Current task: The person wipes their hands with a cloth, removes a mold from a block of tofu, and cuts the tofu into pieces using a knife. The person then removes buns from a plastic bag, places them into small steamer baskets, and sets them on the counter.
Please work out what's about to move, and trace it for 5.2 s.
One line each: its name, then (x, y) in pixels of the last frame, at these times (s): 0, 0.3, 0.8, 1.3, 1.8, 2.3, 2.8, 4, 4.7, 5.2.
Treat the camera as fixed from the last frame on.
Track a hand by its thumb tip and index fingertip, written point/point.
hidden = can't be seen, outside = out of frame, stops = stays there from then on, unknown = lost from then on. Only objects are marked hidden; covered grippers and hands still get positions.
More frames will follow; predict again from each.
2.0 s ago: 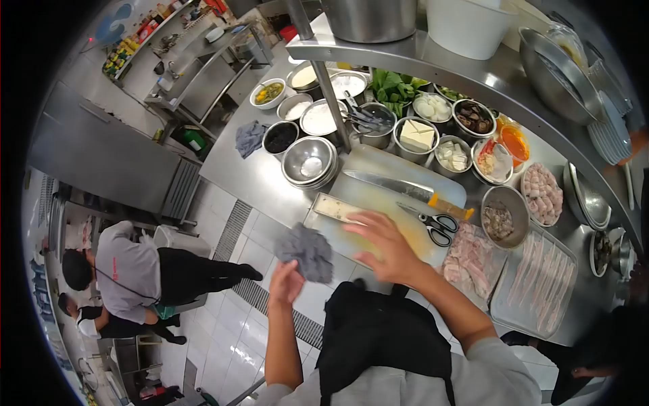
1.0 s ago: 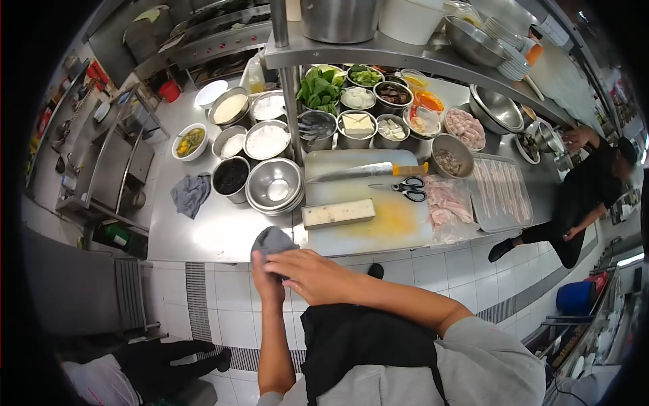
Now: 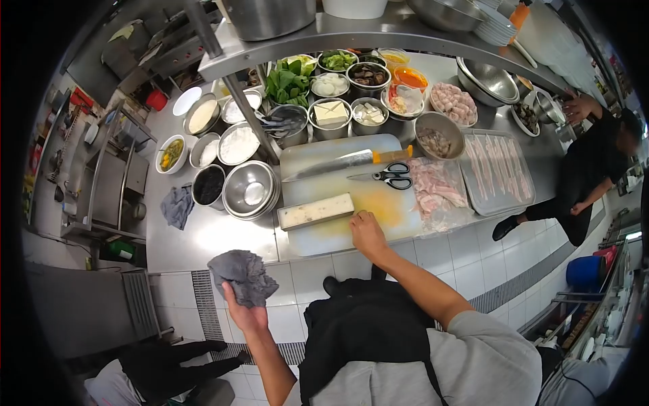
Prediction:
gray cloth: (243, 276) (244, 278) (292, 252) (285, 251) (252, 230) (250, 240) stops
rectangular metal mold: (316, 214) (316, 214) (316, 214) (316, 214) (315, 215) (333, 221) (349, 243) (314, 207) (380, 181) (361, 195)
white tofu block: (316, 210) (316, 210) (316, 210) (316, 210) (315, 212) (335, 219) (350, 240) (310, 198) (354, 181) (333, 196)
left hand: (220, 285)/(228, 266) (214, 298)/(228, 267) (291, 254)/(287, 247) (269, 268)/(282, 248) (263, 239)/(240, 226) (322, 233)/(323, 209) (334, 254)/(338, 230) (334, 239)/(312, 213) (322, 257)/(287, 231) (320, 259)/(283, 231)
right hand: (355, 226)/(356, 224) (435, 222)/(432, 216) (299, 275)/(282, 248) (264, 292)/(240, 268) (337, 221)/(335, 192) (352, 236)/(352, 207) (359, 254)/(363, 226) (327, 239)/(334, 199) (334, 216)/(346, 175) (319, 231)/(323, 200)

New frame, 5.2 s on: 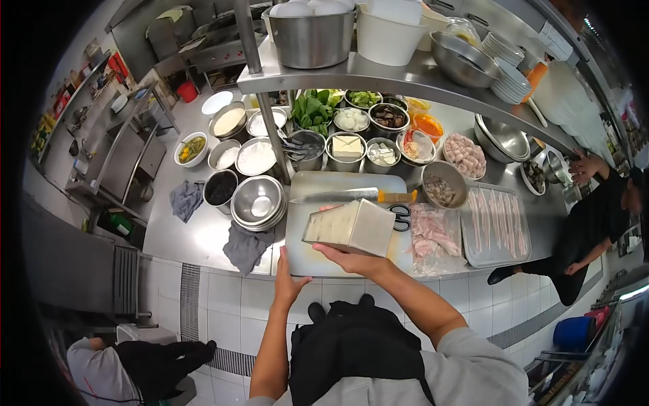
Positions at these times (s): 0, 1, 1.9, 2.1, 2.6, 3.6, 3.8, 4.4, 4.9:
rectangular metal mold: (359, 227) (335, 252) (331, 244) (317, 243) (315, 249) (320, 245) (315, 246) (316, 244) (322, 244)
white tofu block: (334, 223) hidden (317, 241) (294, 243) (290, 249) hidden hidden hidden hidden
left hand: (310, 280)/(281, 247) (341, 269)/(335, 229) (325, 262)/(308, 229) (311, 260)/(295, 231) (308, 262)/(292, 240) (310, 256)/(296, 235) (305, 257)/(292, 236) (303, 248)/(296, 234) (311, 245)/(303, 233)
right hand: (315, 252)/(324, 224) (321, 280)/(341, 231) (336, 266)/(336, 237) (339, 263)/(332, 237) (336, 264)/(328, 240) (340, 272)/(335, 241) (342, 271)/(336, 238) (341, 265)/(340, 242) (345, 263)/(343, 240)

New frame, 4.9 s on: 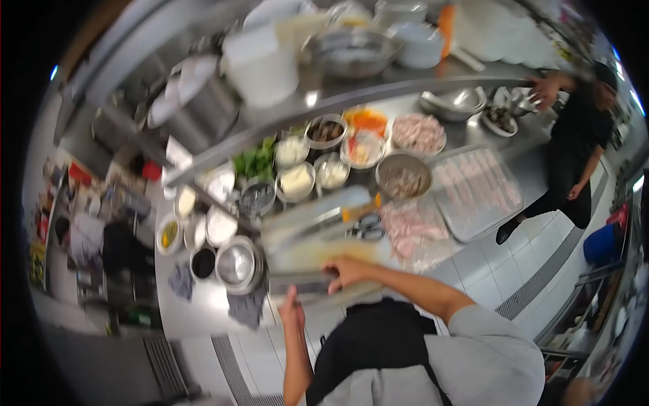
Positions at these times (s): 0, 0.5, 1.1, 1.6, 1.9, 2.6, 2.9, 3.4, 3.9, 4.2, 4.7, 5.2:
white tofu block: hidden hidden (282, 285) (273, 288) (277, 291) (302, 298) (304, 299) hidden hidden hidden hidden hidden
left hand: (294, 288)/(285, 279) (308, 288)/(294, 275) (308, 288)/(294, 274) (280, 284)/(281, 267) (250, 308)/(264, 262) (256, 286)/(272, 268) (255, 285)/(269, 267) (269, 294)/(261, 271) (294, 297)/(279, 275) (296, 303)/(280, 280) (297, 298)/(284, 276) (298, 300)/(263, 261)
right hand: (331, 293)/(323, 272) (332, 288)/(323, 261) (330, 295)/(319, 267) (329, 302)/(314, 276) (326, 305)/(309, 280) (335, 283)/(320, 285) (329, 282)/(316, 275) (324, 292)/(309, 268) (329, 283)/(313, 262) (333, 289)/(316, 268) (337, 285)/(320, 265) (320, 289)/(313, 263)

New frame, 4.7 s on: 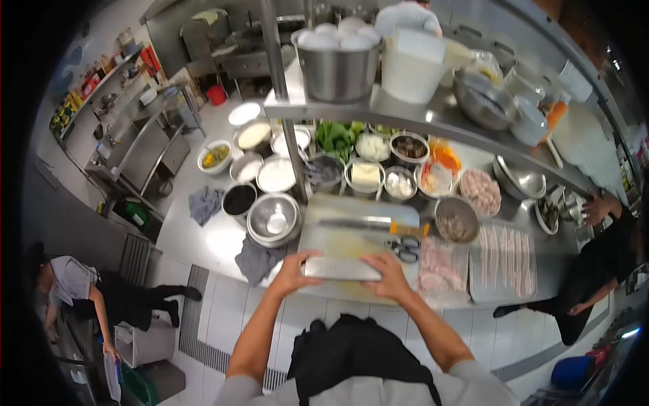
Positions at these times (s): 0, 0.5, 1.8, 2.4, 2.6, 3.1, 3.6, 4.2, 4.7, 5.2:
rectangular metal mold: (342, 269) (340, 261) (326, 273) (332, 265) (338, 262) (333, 261) (322, 257) (322, 256) (330, 259) (333, 254)
left hand: (320, 277)/(320, 251) (339, 278)/(331, 227) (314, 288)/(302, 268) (322, 277)/(312, 254) (324, 279)/(316, 255) (322, 273)/(314, 251) (323, 271)/(316, 245) (320, 280)/(312, 247) (331, 273)/(330, 249) (320, 264)/(314, 244)
right hand: (364, 284)/(361, 259) (351, 280)/(359, 253) (347, 291)/(342, 262) (355, 280)/(349, 253) (360, 281)/(356, 255) (354, 274)/(352, 245) (328, 281)/(329, 247) (327, 274)/(327, 247) (330, 276)/(333, 251) (330, 269)/(334, 243)

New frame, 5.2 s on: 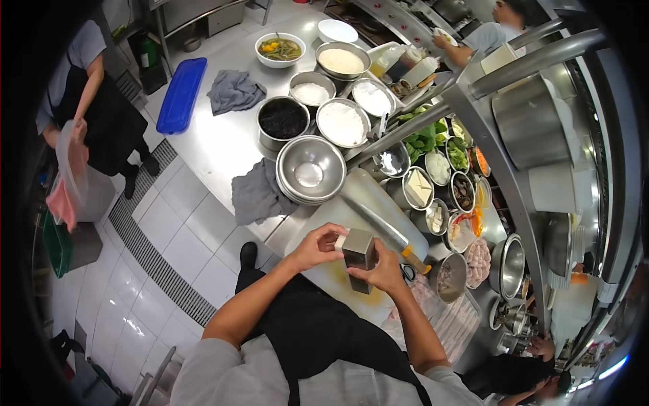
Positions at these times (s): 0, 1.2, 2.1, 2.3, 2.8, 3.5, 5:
rectangular metal mold: (360, 258) (352, 255) (356, 255) (354, 258) (350, 257) (346, 251) (351, 250)
white tofu block: (341, 244) (332, 238) (341, 237) (339, 243) (336, 242) (326, 236) (324, 236)
left hand: (342, 260)/(347, 234) (332, 251)/(332, 231) (343, 268)/(354, 247) (339, 266)/(352, 254) (334, 248)/(348, 238) (329, 263)/(342, 234) (334, 254)/(338, 231)
right hand: (349, 271)/(365, 245) (342, 267)/(358, 245) (347, 244)/(358, 232) (346, 247)/(356, 237) (342, 247)/(353, 234) (330, 263)/(350, 237) (345, 264)/(355, 225)

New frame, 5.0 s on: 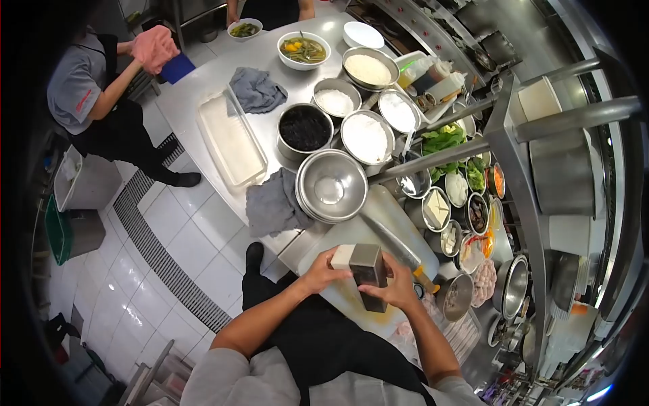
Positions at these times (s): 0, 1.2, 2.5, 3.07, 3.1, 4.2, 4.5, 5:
rectangular metal mold: (369, 274) (366, 275) (362, 266) (366, 266) (366, 266) (373, 270) (383, 272) (402, 272)
white tofu block: (343, 258) (339, 265) (331, 258) (342, 255) (341, 255) (349, 259) (351, 266) (349, 271)
left hand: (351, 277)/(356, 253) (359, 281)/(357, 256) (356, 274)/(353, 251) (361, 276)/(358, 252) (360, 276)/(358, 251) (351, 272)/(352, 249) (344, 269)/(344, 246) (339, 264)/(339, 232)
right hand: (362, 289)/(374, 249) (361, 291)/(371, 252) (365, 294)/(374, 263) (358, 290)/(371, 263) (358, 290)/(371, 263) (364, 287)/(375, 267) (367, 289)/(379, 263) (393, 290)/(406, 261)

